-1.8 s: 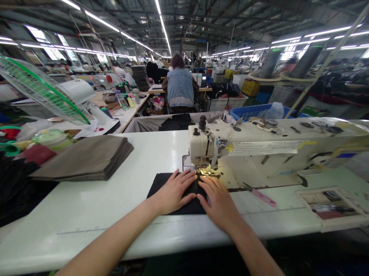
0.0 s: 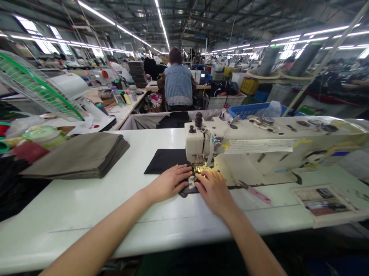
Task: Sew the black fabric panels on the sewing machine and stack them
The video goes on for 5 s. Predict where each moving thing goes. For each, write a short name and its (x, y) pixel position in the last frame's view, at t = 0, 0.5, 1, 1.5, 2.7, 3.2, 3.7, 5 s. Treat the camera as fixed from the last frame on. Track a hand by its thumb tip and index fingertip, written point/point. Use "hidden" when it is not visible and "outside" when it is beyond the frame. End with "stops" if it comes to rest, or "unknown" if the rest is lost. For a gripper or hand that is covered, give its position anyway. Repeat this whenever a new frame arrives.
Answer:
black fabric panel: (170, 163) (169, 160) (166, 163) (171, 116) stops
black fabric panel with olive reverse: hidden hidden hidden (70, 156) (164, 194) (173, 199) (179, 199) (178, 205)
left hand: (188, 183)/(195, 175) (187, 180)/(194, 172) (182, 180)/(188, 172) (128, 161)/(132, 160) (170, 253)/(176, 257) (155, 182)/(154, 193) (159, 193)/(158, 195) (155, 190)/(151, 197)
right hand: (198, 183)/(195, 177) (200, 193)/(196, 183) (200, 193)/(196, 184) (198, 200)/(197, 187) (194, 243)/(176, 219) (197, 194)/(200, 198) (201, 196)/(198, 193) (199, 195)/(195, 195)

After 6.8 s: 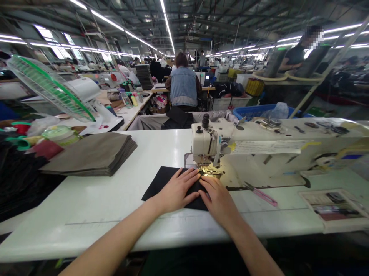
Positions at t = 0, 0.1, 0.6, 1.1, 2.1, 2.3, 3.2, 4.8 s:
black fabric panel with olive reverse: (175, 188) (174, 187) (174, 186) (176, 172) (173, 160) (173, 161) (149, 149) (153, 175)
left hand: (199, 195)/(201, 176) (199, 194)/(201, 176) (197, 201)/(204, 187) (194, 197)/(203, 189) (192, 177)/(198, 168) (188, 174)/(189, 162) (145, 166)/(150, 154) unknown
right hand: (202, 190)/(197, 181) (202, 190)/(197, 181) (205, 200)/(199, 190) (205, 192)/(199, 187) (205, 191)/(200, 183) (207, 193)/(203, 186) (209, 195)/(206, 189) unknown

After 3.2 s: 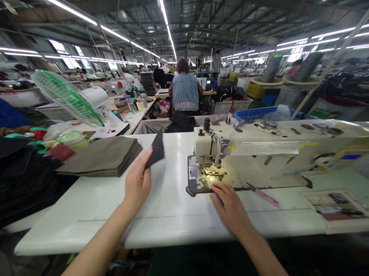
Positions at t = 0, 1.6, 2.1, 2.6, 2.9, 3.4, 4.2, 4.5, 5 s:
black fabric panel with olive reverse: (156, 151) (156, 172) stops
metal bobbin case: hidden hidden hidden hidden (245, 243) (236, 222) (227, 198) stops
empty metal bobbin: hidden hidden hidden hidden hidden (262, 214) (288, 166) (265, 119) (267, 123)

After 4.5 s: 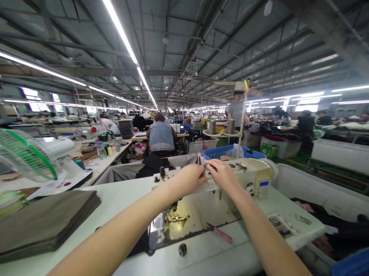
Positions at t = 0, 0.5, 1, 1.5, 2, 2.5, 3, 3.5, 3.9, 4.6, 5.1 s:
left hand: (204, 178)/(201, 181) (202, 166)/(198, 168) (200, 167)/(197, 169) (201, 166)/(200, 166) (200, 166)/(198, 166) (202, 166)/(201, 166) (197, 164)/(196, 165) (201, 165)/(198, 165) (204, 167)/(206, 166) (206, 167)/(209, 167) (209, 168)/(208, 166)
right hand: (210, 166)/(204, 163) (217, 168)/(214, 170) (211, 162)/(211, 166) (211, 161)/(213, 164) (211, 162)/(212, 165) (211, 161)/(212, 164) (212, 161)/(213, 164) (211, 162)/(211, 164) (213, 162)/(210, 163) (235, 144)/(236, 145) (226, 191)/(225, 187)

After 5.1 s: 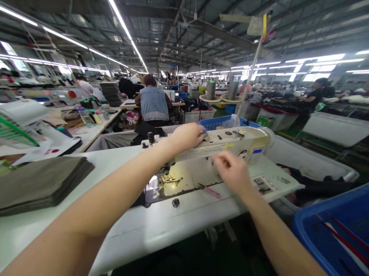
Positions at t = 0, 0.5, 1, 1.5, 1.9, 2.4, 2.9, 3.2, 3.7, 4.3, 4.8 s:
pink thread snips: (210, 192) (208, 162) (206, 132) (234, 135) (237, 137) (241, 116) hidden hidden hidden (220, 198) (220, 198)
metal bobbin case: (176, 202) (176, 202) (176, 202) (176, 202) (176, 202) (176, 202) (176, 202) (176, 202) (176, 202) (187, 204) (171, 215)
bobbin wound with thread: hidden hidden hidden (195, 181) (188, 187) (189, 195) (197, 232) (190, 210) (182, 218) (175, 201) (170, 214)
left hand: (202, 135)/(201, 134) (196, 134)/(196, 133) (196, 136)/(195, 136) (194, 185)/(196, 183) (190, 189)/(192, 189) (191, 199)/(196, 196) (196, 238)/(200, 231) (195, 213)/(195, 207) (186, 206)/(186, 216) (179, 203)/(181, 199) (173, 213)/(176, 208)
right hand: (218, 157)/(217, 154) (215, 168)/(209, 159) (211, 134)/(209, 130) (235, 137)/(233, 140) (234, 140)/(232, 142) (235, 119)/(241, 126) (228, 116)/(229, 120) (249, 109)/(250, 111) (199, 203)/(196, 194) (187, 206)/(188, 205) (178, 221)/(168, 217)

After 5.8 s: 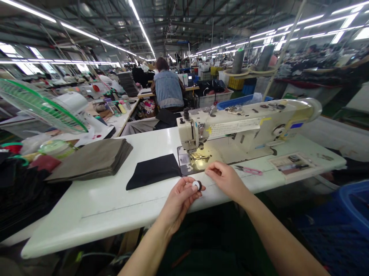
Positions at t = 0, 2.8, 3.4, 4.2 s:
black fabric panel with olive reverse: (155, 171) (155, 171) (155, 171) (173, 181)
right hand: (207, 170)/(205, 172) (217, 174)/(218, 173) (221, 173)/(220, 174) (201, 174)/(198, 170)

